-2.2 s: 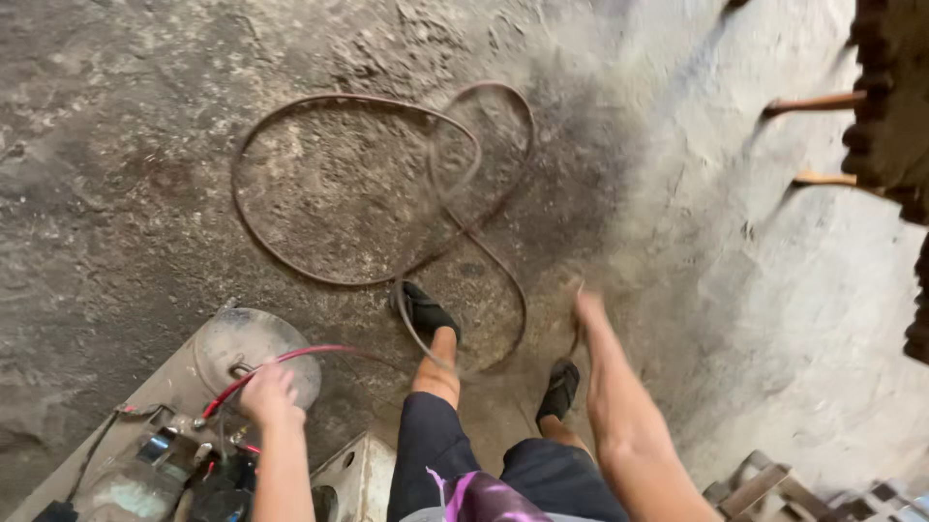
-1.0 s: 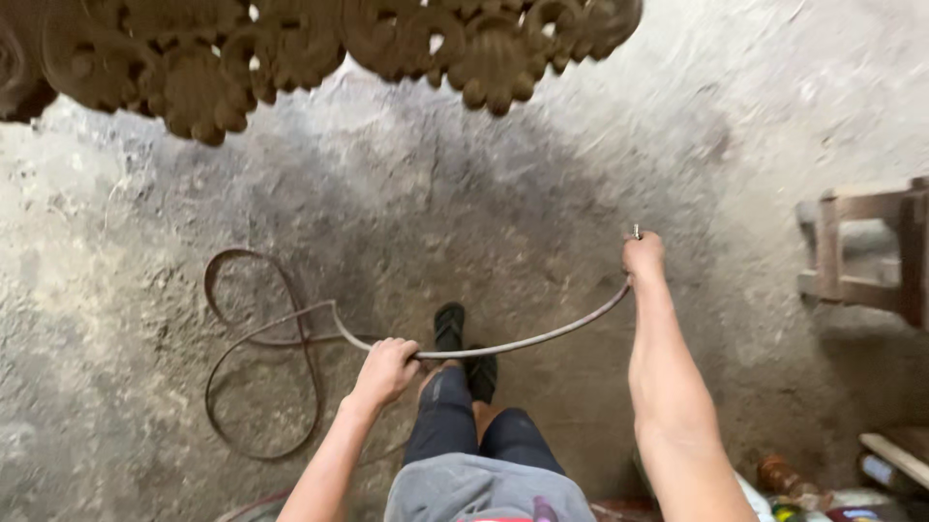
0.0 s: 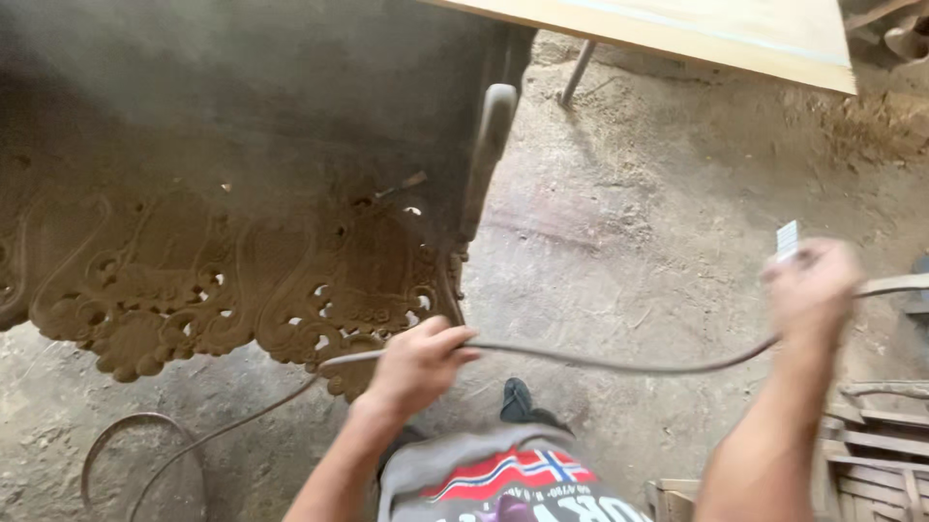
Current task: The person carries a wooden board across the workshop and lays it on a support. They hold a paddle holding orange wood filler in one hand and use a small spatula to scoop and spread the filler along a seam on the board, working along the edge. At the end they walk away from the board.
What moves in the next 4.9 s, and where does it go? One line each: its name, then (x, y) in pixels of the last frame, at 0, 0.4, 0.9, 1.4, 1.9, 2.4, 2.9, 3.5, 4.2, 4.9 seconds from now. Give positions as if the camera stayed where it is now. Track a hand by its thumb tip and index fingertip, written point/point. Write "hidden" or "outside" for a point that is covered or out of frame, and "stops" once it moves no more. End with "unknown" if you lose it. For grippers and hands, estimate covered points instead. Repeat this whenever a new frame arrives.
long air hose with metal nozzle: (581, 361) (567, 214) (352, 129) (595, 119) (614, 279) (751, 312) (774, 357) (817, 234) (520, 132) (534, 182)
left hand: (476, 357)/(470, 337) (519, 229)/(515, 212) (320, 165)/(306, 150) (502, 118)/(502, 97) (612, 223)/(616, 218) (674, 267)/(683, 262) (704, 308)/(711, 303) (664, 110)/(674, 60) outside (556, 241)/(554, 245)
right hand: (781, 264)/(797, 254) (635, 33)/(629, 15) outside outside (679, 311)/(684, 315) outside (898, 384)/(900, 390) (846, 83)/(835, 60) outside (485, 41)/(471, 33)

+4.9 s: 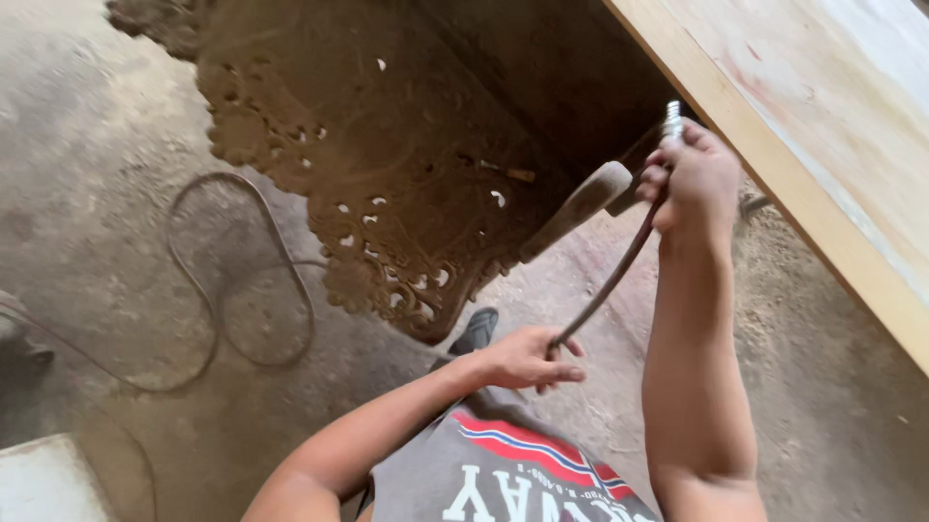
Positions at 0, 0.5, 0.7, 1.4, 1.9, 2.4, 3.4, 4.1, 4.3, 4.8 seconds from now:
long air hose with metal nozzle: (598, 297) (419, 235) (331, 188) (275, 192) (113, 100) (69, 60) outside outside outside outside
long pale wooden board: (813, 116) (813, 116) (813, 116) (813, 116) (813, 116) (813, 116) (813, 116) (813, 116) (813, 116) outside
left hand: (572, 359)/(571, 358) (271, 252)/(263, 256) (197, 137)/(189, 137) (139, 148)/(134, 123) (46, 64)/(52, 52) outside outside outside outside outside
right hand: (666, 141)/(663, 122) (686, 7)/(685, 7) outside (390, 54)/(403, 92) (171, 147)/(195, 162) (73, 55)/(90, 64) outside outside outside outside

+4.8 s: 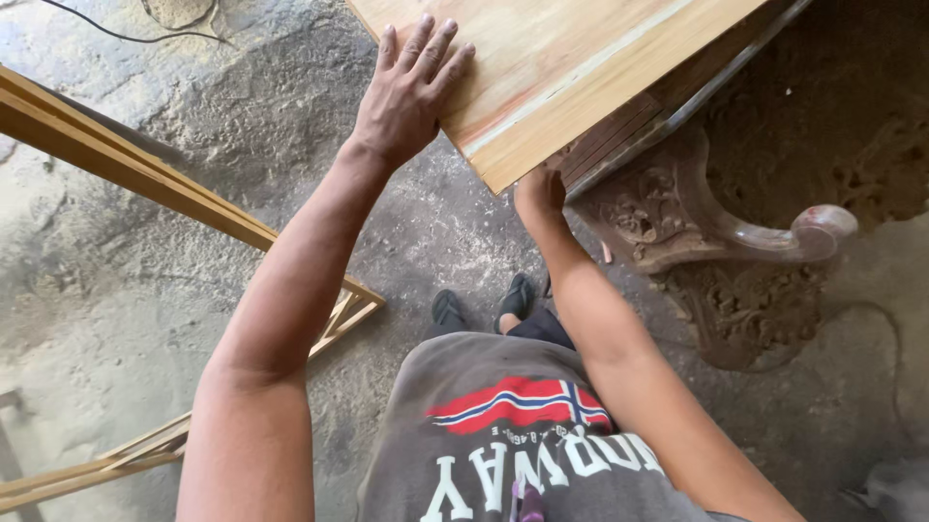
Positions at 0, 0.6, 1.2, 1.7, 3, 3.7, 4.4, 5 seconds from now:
long air hose with metal nozzle: (856, 307) (815, 404) outside (892, 377) outside (704, 359) outside outside
long pale wooden board: (566, 58) (758, 77) (769, 120) (753, 113) (687, 47) (707, 44) (836, 66) outside
left hand: (441, 87)/(480, 23) (607, 260)/(636, 219) (561, 179)/(532, 127) (537, 147)/(506, 171) (431, 48)/(399, 78) (471, 67)/(430, 76) (527, 137)/(485, 156) (533, 31)/(524, 11)
right hand: (511, 142)/(523, 135) (700, 300)/(715, 306) (855, 278)/(875, 315) (853, 225)/(889, 215) outside (667, 242)/(651, 285) outside/(855, 311) outside

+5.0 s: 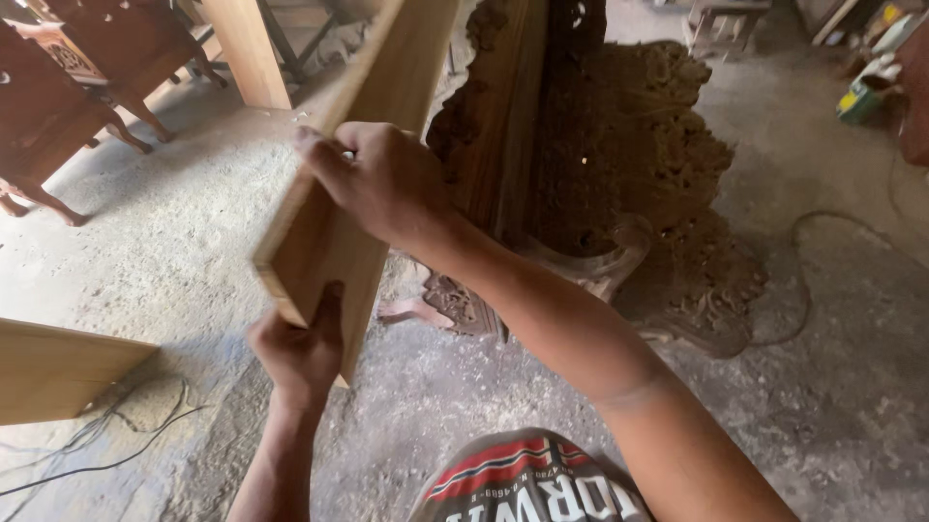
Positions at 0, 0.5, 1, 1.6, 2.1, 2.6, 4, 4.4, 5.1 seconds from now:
long air hose with metal nozzle: (798, 312) (478, 277) (554, 271) (561, 280) (376, 270) (524, 296) (772, 379) (640, 326) (598, 302)
long pale wooden board: (370, 116) (337, 166) (327, 193) (313, 200) (289, 266) (418, 203) (428, 296) (419, 305) (435, 281)
left hand: (338, 282)/(328, 277) (297, 298)/(293, 301) (230, 331)/(218, 334) (196, 369)/(180, 379) (259, 306)/(236, 312) (375, 314)/(362, 265) (501, 413)/(470, 371) (498, 424)/(481, 404) (480, 401)/(471, 385)
right hand: (319, 145)/(358, 190) (422, 170)/(425, 165) (470, 7)/outside (479, 18)/(477, 6) (392, 264)/(362, 263) (460, 133)/(447, 160) (556, 361)/(564, 357) (527, 367)/(529, 354) (523, 344)/(519, 350)

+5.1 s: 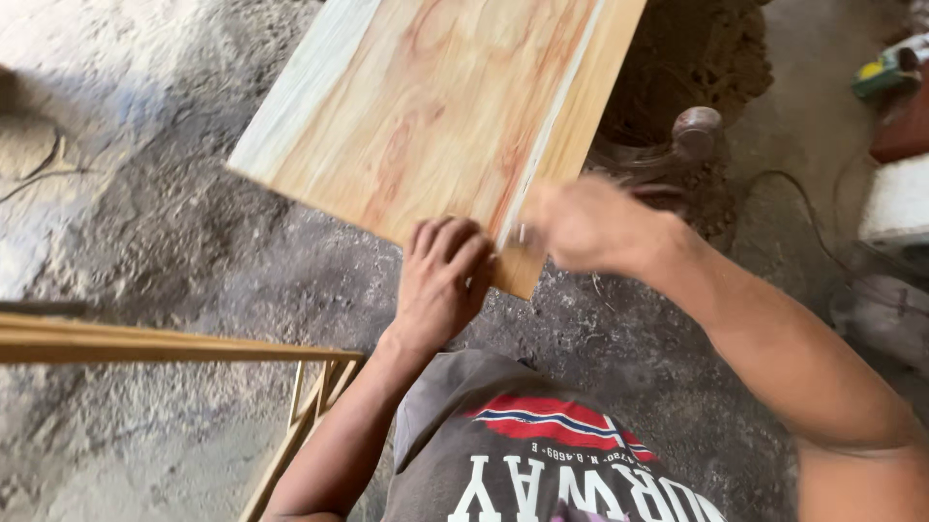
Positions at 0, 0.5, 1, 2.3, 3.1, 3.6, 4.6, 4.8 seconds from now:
long air hose with metal nozzle: (668, 191) (630, 227) (650, 175) (633, 183) (631, 257) (633, 246) (692, 296) (660, 183)
long pale wooden board: (457, 101) (482, 55) stops
left hand: (494, 258)/(488, 238) (503, 237)/(499, 182) (503, 238)/(501, 183) (489, 196)/(451, 154) (454, 280)/(453, 289) (576, 346)/(587, 370) (650, 360)/(662, 360) (626, 214)/(635, 235)
right hand: (560, 211)/(548, 216) outside (593, 28)/(584, 7) outside (584, 262)/(584, 252) (564, 328)/(562, 323) (649, 433)/(662, 424) (631, 395)/(637, 392)

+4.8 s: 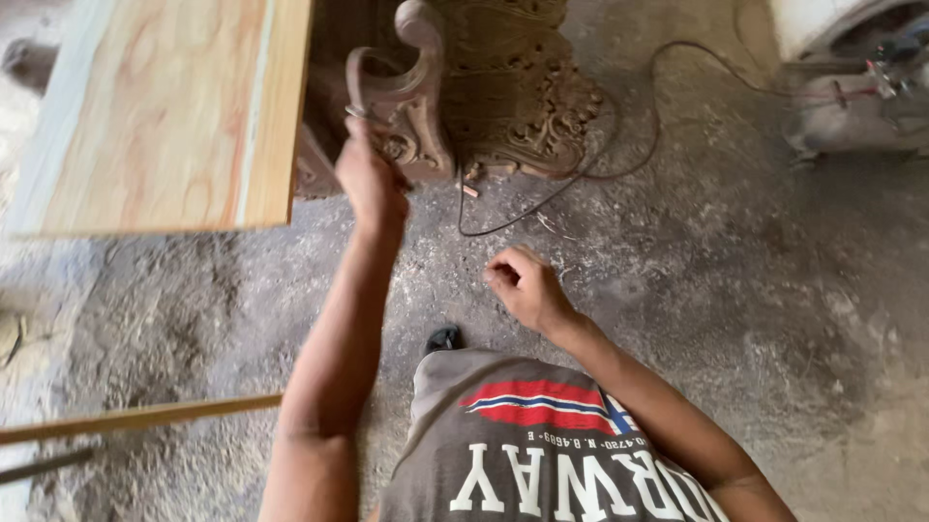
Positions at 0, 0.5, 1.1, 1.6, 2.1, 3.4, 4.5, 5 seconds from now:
long air hose with metal nozzle: (360, 65) (741, 106) (823, 102) (790, 78) (861, 24) outside outside outside
left hand: (350, 107)/(385, 124) (654, 181)/(665, 162) (820, 191)/(811, 212) (846, 191)/(812, 204) (888, 76)/(861, 92) outside outside outside
right hand: (485, 272)/(491, 267) (655, 227)/(668, 223) (807, 198)/(806, 191) outside/(899, 157) (928, 80)/(927, 89) (876, 33)/(867, 36) outside outside

